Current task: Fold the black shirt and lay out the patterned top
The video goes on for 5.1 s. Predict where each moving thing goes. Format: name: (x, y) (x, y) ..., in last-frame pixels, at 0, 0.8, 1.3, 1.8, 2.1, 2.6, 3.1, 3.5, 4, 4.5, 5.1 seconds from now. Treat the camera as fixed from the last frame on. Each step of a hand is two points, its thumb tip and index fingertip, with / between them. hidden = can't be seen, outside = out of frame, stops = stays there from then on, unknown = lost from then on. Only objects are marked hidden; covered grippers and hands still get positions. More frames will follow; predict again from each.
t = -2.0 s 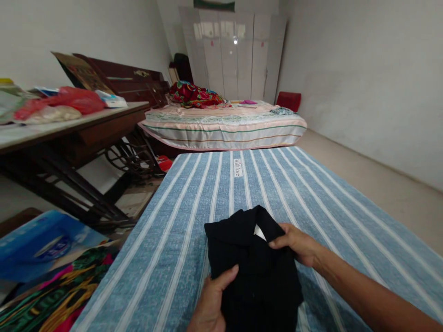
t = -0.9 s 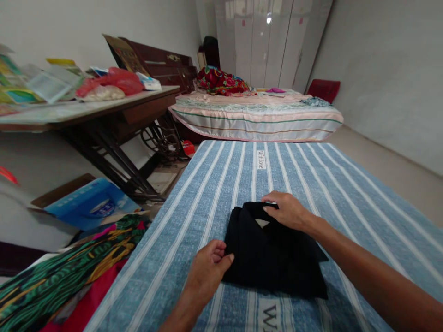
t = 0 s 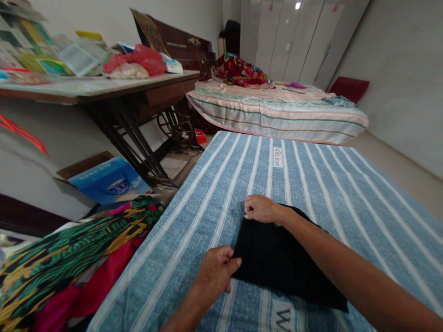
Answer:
black collared shirt: (279, 258) (283, 258) (280, 251) (279, 245) (279, 244) (285, 244) (293, 246) (292, 247) (292, 252) stops
left hand: (239, 259)/(231, 267) (236, 254)/(233, 262) (236, 245)/(234, 248) (247, 226)/(247, 217) (250, 223)/(247, 216) (252, 220)/(250, 213) (275, 238)/(284, 228) (278, 242)/(289, 242) (272, 243)/(283, 246) (276, 241)/(286, 246) (285, 237)/(287, 241)
right hand: (247, 217)/(249, 218) (249, 213)/(251, 213) (249, 214)/(249, 214) (300, 183)/(297, 187) (348, 237)/(343, 234) (336, 278)/(322, 253) (331, 271)/(313, 251) (315, 256)/(310, 257) (301, 250)/(302, 251) (296, 245)/(294, 244) (297, 238)/(292, 237)

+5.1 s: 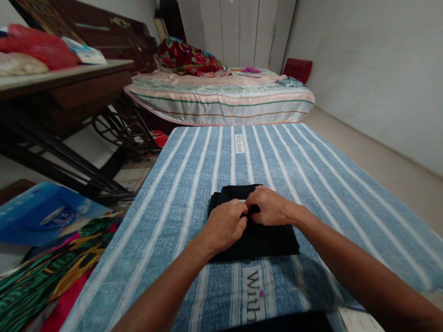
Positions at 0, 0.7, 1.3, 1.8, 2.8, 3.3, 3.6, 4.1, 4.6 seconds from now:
left hand: (243, 218)/(246, 222) (245, 218)/(248, 218) (249, 218)/(251, 216) (249, 217)/(250, 218) (247, 220)/(252, 214) (210, 205)/(209, 204) (212, 207)/(210, 210) stops
right hand: (254, 216)/(251, 216) (264, 223)/(259, 213) (268, 222)/(258, 211) (280, 229)/(276, 222) (279, 201)/(277, 204) (278, 200)/(284, 205) (280, 198)/(286, 202) (281, 198)/(285, 206) (280, 203)/(289, 209)

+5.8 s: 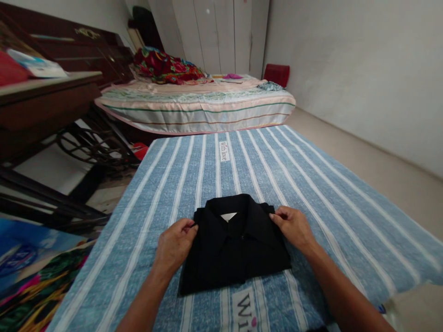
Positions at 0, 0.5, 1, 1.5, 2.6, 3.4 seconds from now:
left hand: (198, 226)/(196, 228) (197, 226)/(201, 216) (200, 216)/(203, 211) (198, 218)/(195, 219) (192, 236)/(190, 226) (199, 234)/(193, 242)

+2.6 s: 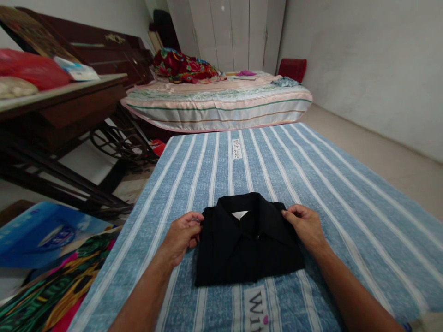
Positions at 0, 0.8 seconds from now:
left hand: (206, 229)/(204, 220) (212, 227)/(206, 234)

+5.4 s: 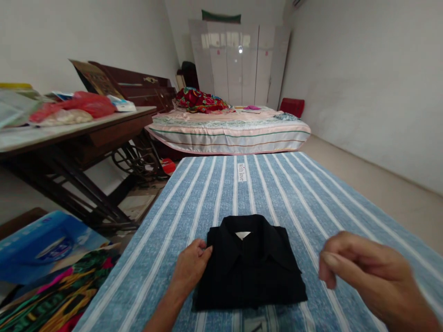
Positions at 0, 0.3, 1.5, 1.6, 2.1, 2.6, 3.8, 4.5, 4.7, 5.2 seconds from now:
black collared shirt: (250, 265) (250, 266) (249, 263) (249, 263) (249, 264) (249, 263) (261, 241) (295, 169) (298, 164) (299, 162)
left hand: (209, 247)/(206, 253) (210, 250)/(205, 255) (214, 249)/(213, 251) (215, 249)/(213, 249) (218, 250)/(217, 247) (219, 250)/(220, 241) (233, 225)/(231, 216) (277, 165)/(276, 162) (282, 160)/(281, 158) (284, 159)/(283, 156)

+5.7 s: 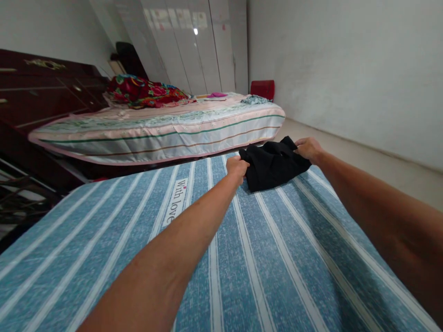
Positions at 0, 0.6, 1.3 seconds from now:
left hand: (251, 165)/(250, 160) (250, 168)/(245, 165) (230, 198)/(230, 196)
right hand: (290, 148)/(292, 148) (292, 152)/(296, 151) (272, 165)/(277, 161)

